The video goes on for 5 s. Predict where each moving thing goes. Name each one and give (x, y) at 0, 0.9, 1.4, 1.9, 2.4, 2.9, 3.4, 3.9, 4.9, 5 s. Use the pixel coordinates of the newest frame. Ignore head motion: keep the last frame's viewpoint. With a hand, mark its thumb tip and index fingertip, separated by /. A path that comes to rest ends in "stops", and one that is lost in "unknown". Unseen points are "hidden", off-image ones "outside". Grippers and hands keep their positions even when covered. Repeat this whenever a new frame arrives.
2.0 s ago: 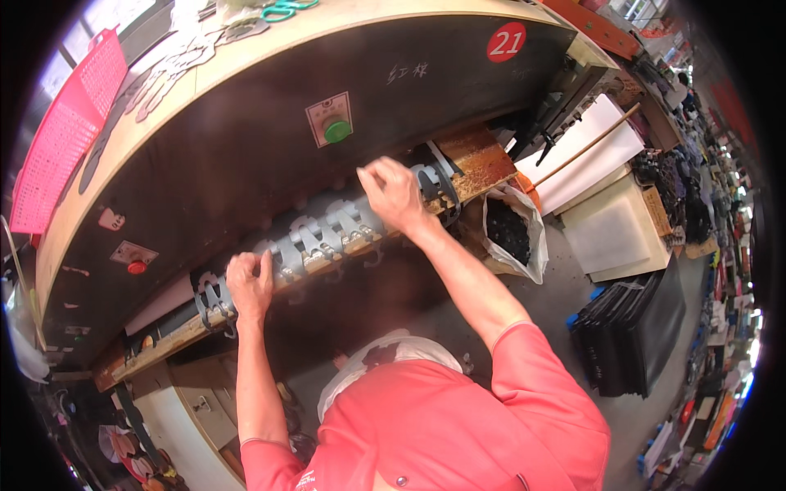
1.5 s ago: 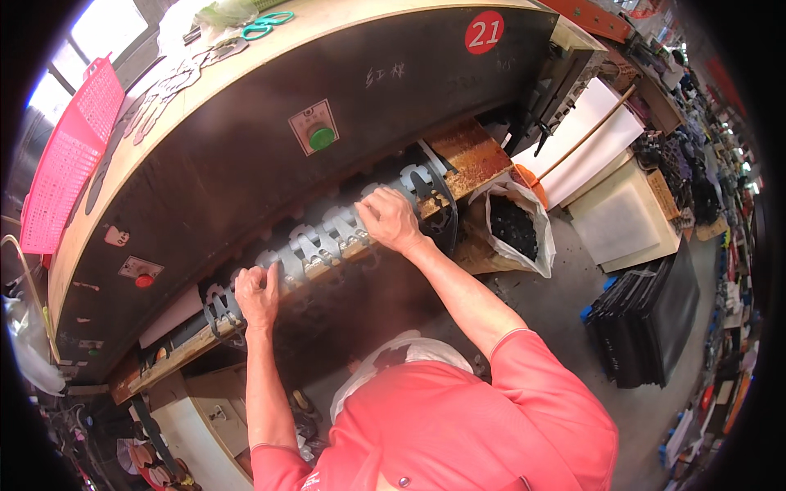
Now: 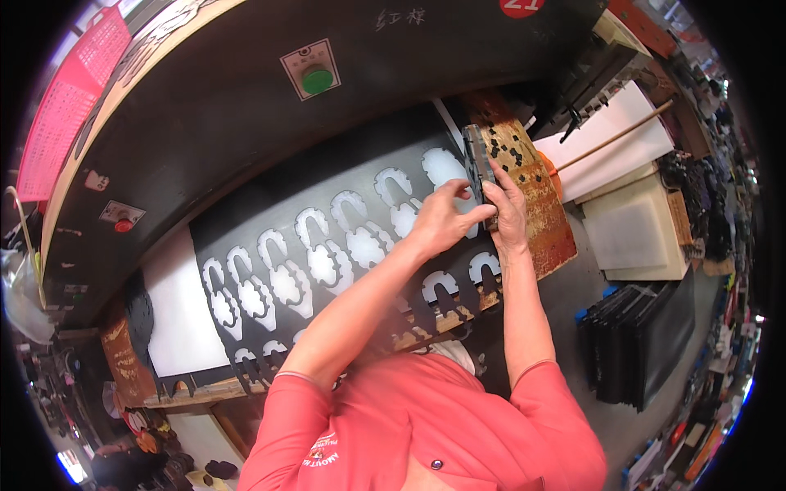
sole-shaped metal cutting die: (480, 176) (476, 166) (482, 166) (428, 214) stops
black cut-out piece: hidden (302, 235) (273, 262) (282, 279) (268, 303) (261, 293) (173, 274) (145, 298) hidden hidden
left hand: (484, 208)/(461, 184) (292, 259)/(303, 265) (267, 285)/(276, 278) (283, 309)/(288, 297) (260, 312)/(267, 303) (258, 303)/(265, 296) (168, 292)/(175, 290) (144, 308)/(143, 309) (137, 317)/(139, 324) (135, 315)/(138, 323)
right hand: (487, 183)/(484, 161) (473, 187)/(482, 160) (472, 205)/(487, 170) (286, 292)/(276, 273) (271, 296)/(270, 294) (264, 301)/(254, 292) (281, 283)/(279, 282) (492, 149)/(494, 148) (162, 303)/(153, 281) (161, 310)/(153, 290)

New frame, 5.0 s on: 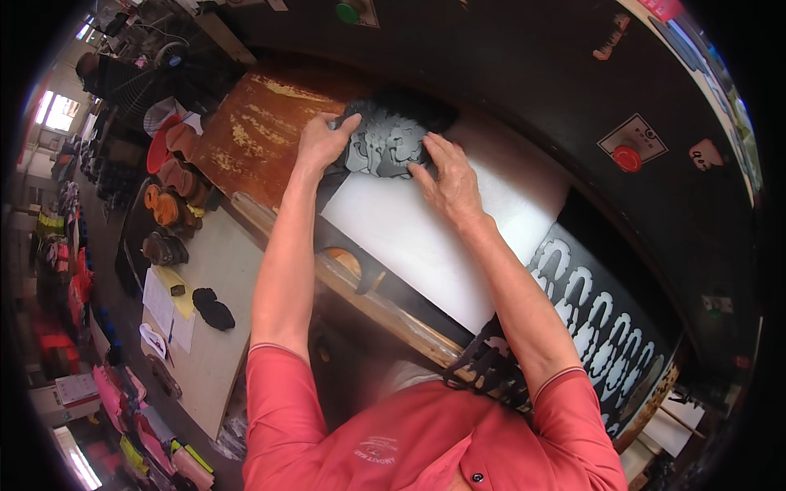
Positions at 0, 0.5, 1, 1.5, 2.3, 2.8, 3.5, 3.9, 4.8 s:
stack of black cut-out pieces: (386, 140) (391, 130) (381, 127) (313, 147) (304, 158) (295, 161) (279, 165) (293, 155) (275, 161)
left hand: (358, 118)/(336, 120) (394, 141)/(352, 114) (375, 149)/(359, 117) (311, 179)/(314, 125) (302, 189)/(301, 138) (300, 191)/(291, 140) (301, 192)/(285, 143) (303, 190)/(286, 146) (292, 186)/(272, 143)
right hand: (415, 166)/(429, 139) (401, 167)/(403, 140) (393, 169)/(400, 149) (343, 187)/(342, 125) (325, 190)/(336, 113) (314, 196)/(320, 129) (292, 198)/(290, 127) (312, 180)/(316, 113) (294, 185)/(295, 131)

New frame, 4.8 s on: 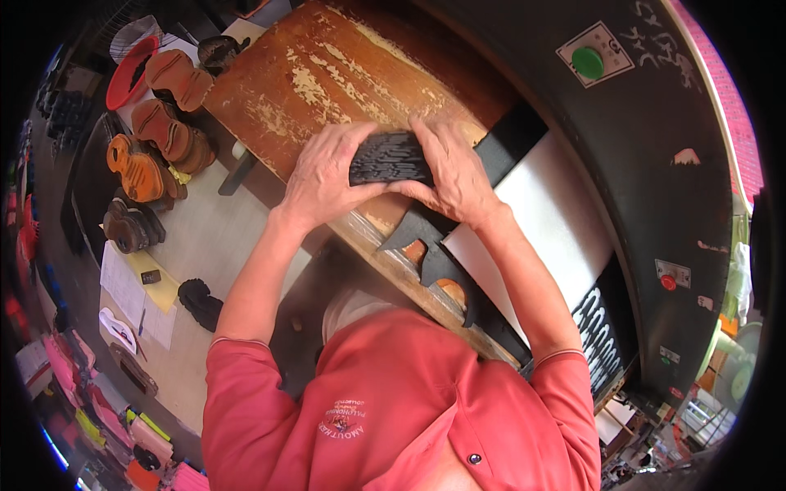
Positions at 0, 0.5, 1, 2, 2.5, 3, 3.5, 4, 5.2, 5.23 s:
stack of black cut-out pieces: (392, 160) (386, 150) (385, 140) (382, 160) (364, 333) (288, 330) (195, 307) (205, 305) stops
left hand: (381, 185)/(375, 122) (377, 171)/(371, 113) (376, 162)/(363, 109) (370, 162)/(364, 135) (354, 338)/(346, 300) (284, 345)/(279, 318) (211, 322)/(216, 310) (221, 316)/(214, 310) (390, 326)/(390, 314) (427, 332)/(427, 321)
right hand: (393, 189)/(412, 117) (392, 179)/(408, 116) (390, 167)/(404, 119) (407, 167)/(412, 113) (385, 332)/(365, 278) (288, 300)/(289, 262) (177, 288)/(188, 265) (197, 273)/(214, 256) (464, 339)/(458, 323) (497, 340)/(494, 324)

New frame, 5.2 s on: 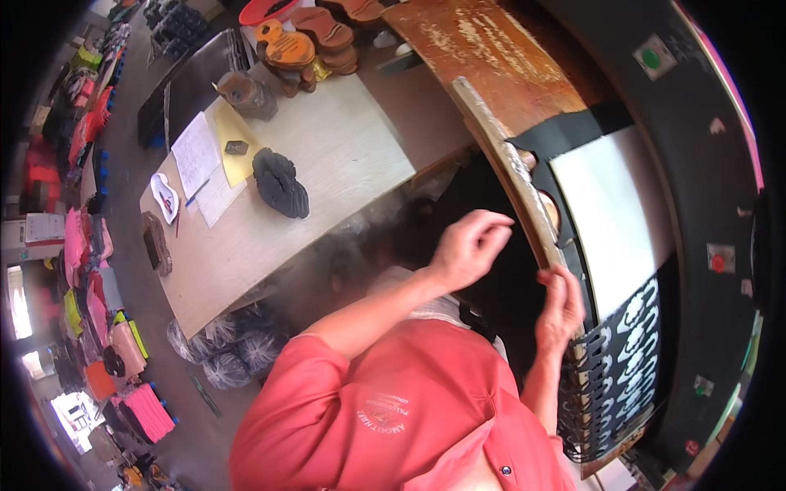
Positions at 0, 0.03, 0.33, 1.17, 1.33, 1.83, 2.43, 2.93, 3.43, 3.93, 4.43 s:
sole-shaped metal cutting die: hidden hidden hidden (650, 422) (646, 417) (656, 434) (647, 434) (653, 395) (661, 375) (671, 292) (668, 288)
black sheet with cut-outs: (620, 362) (620, 362) (620, 362) (632, 359) (628, 349) (632, 355) (628, 355) (620, 351) (633, 343) stops
left hand: (481, 232)/(483, 224) (517, 244)/(518, 234) (620, 333)/(635, 315) (615, 381)/(632, 375) (613, 398)/(628, 393) (618, 389)/(625, 383) (583, 407)/(585, 402) (580, 419)/(578, 413) (627, 276)/(638, 273) stops
right hand: (542, 274)/(538, 260) (571, 287)/(569, 273) (643, 366)/(652, 363) (636, 395)/(644, 396) (631, 412)/(642, 420) (646, 436)/(651, 430) (645, 437)/(645, 426) (630, 394)/(647, 395) (635, 381)/(650, 376) (633, 290)/(656, 285) (631, 282)/(653, 279)

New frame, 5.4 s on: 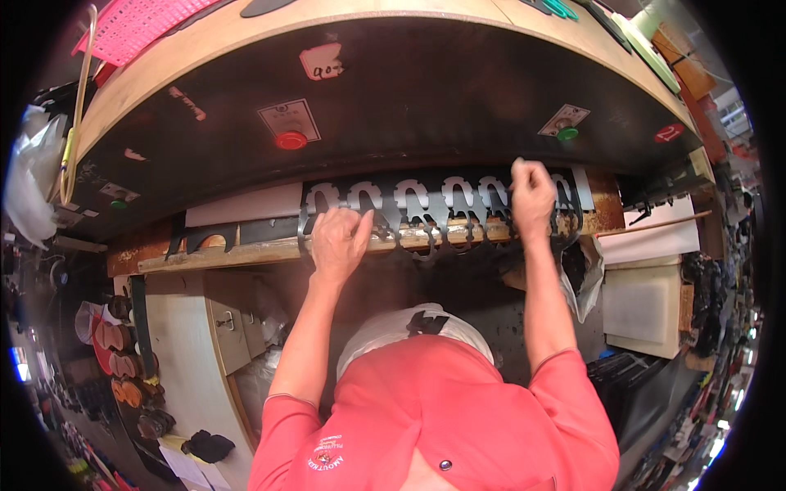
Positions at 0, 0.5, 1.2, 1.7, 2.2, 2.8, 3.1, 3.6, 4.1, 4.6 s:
sole-shaped metal cutting die: hidden hidden (332, 220) (369, 219) (370, 217) (367, 219) (378, 217) (388, 219) (380, 233) hidden
black sheet with cut-outs: (440, 203) (435, 200) (433, 233) (418, 224) (420, 228) (420, 228) (420, 228) (420, 228) (441, 250) (443, 283)
black cut-out piece: hidden hidden hidden hidden (362, 241) (213, 259) (184, 272) (197, 363) stops
worn wooden sliding press tray: (375, 227) (376, 227) (339, 255) (339, 255) (339, 255) (339, 255) (339, 255) (339, 255) (373, 271) (389, 299)
white cutting board: (246, 205) (246, 206) (259, 239) (259, 239) (259, 239) (259, 239) (259, 239) (259, 239) (262, 255) (255, 290)
left hand: (370, 220)/(357, 234) (371, 221)/(361, 231) (318, 263)/(318, 251) (350, 272)/(334, 251) (349, 253)/(350, 248) (208, 282)/(210, 283) (179, 290)/(181, 293) (208, 266)/(201, 261) (372, 316)/(371, 315) (369, 306)/(361, 311)
right hand: (513, 164)/(514, 175) (468, 200)/(475, 207) (336, 243)/(347, 203) (372, 245)/(376, 211) (376, 237)/(376, 212) (377, 242)/(377, 213) (387, 239)/(385, 211) (382, 257)/(389, 222) (374, 255)/(385, 218) (559, 211)/(555, 217)

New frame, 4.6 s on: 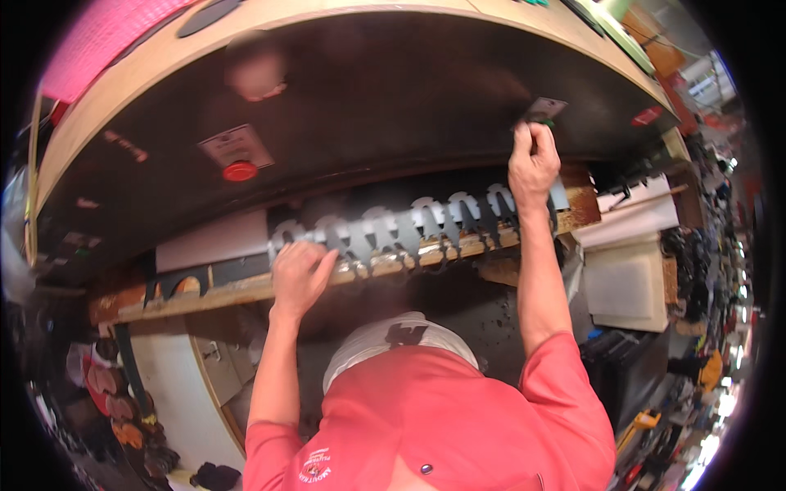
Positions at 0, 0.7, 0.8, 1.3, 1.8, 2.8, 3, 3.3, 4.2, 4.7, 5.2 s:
sole-shaped metal cutting die: hidden hidden hidden (357, 233) (372, 273) (401, 286) (404, 283) (404, 281) (416, 280) (411, 276) (413, 299)
black sheet with cut-outs: (411, 221) (407, 205) (407, 205) (410, 249) (419, 272) (433, 288) (433, 288) (433, 288) (433, 288) (444, 289) (436, 313)
black cut-out piece: hidden hidden hidden hidden hidden (342, 311) (262, 306) (161, 333) (166, 346) (166, 346) hidden
worn wooden sliding press tray: (356, 252) (312, 230) (310, 233) (279, 260) (317, 307) (317, 307) (317, 307) (317, 307) (317, 307) (366, 303) (366, 324)
white cutting board: (211, 243) (213, 229) (213, 229) (218, 268) (233, 308) (233, 308) (233, 308) (233, 308) (233, 308) (240, 320) (235, 355)
left hand: (333, 253)/(325, 259) (337, 215)/(325, 226) (336, 219)/(326, 229) (355, 293)/(348, 302) (360, 306)/(350, 287) (331, 313)/(332, 308) (256, 322)/(263, 322) (161, 346)/(163, 347) (260, 336)/(255, 326) (401, 379)/(397, 387) (383, 359)/(374, 368)
right hand: (522, 128)/(520, 137) (453, 200)/(460, 205) (453, 202)/(459, 207) (452, 235)/(453, 222) (380, 292)/(384, 253) (416, 297)/(405, 265) (421, 296)/(410, 263) (423, 297)/(411, 263) (412, 316)/(419, 279) (402, 313)/(414, 277) (550, 244)/(548, 247)

